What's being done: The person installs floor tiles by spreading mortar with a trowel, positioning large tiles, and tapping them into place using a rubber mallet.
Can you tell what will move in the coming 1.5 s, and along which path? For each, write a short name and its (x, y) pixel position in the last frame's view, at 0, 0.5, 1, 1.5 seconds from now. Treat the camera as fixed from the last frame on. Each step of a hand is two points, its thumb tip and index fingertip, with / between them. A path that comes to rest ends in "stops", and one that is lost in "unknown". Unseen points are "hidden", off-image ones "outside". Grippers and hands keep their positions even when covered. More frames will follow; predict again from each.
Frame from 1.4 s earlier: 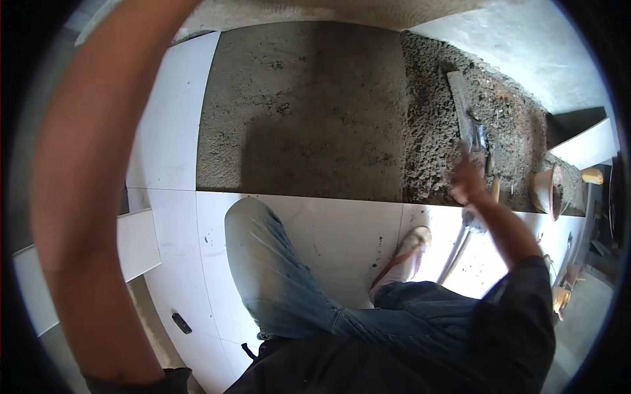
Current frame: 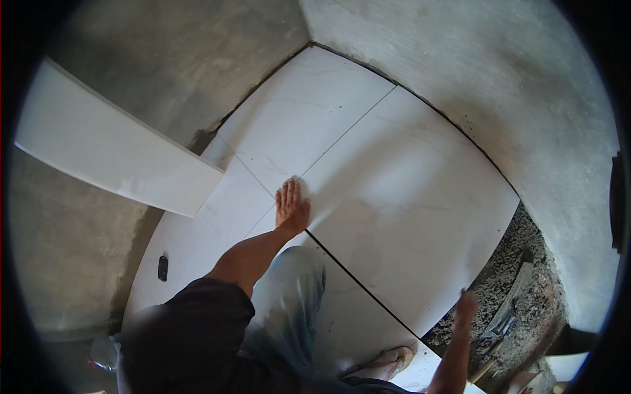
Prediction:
left hand: (306, 202)/(293, 183) (301, 213)/(292, 192) (297, 207)/(290, 185) (257, 227)/(263, 233)
right hand: (461, 287)/(465, 291) (499, 213)/(499, 228) (488, 316)/(491, 319) outside

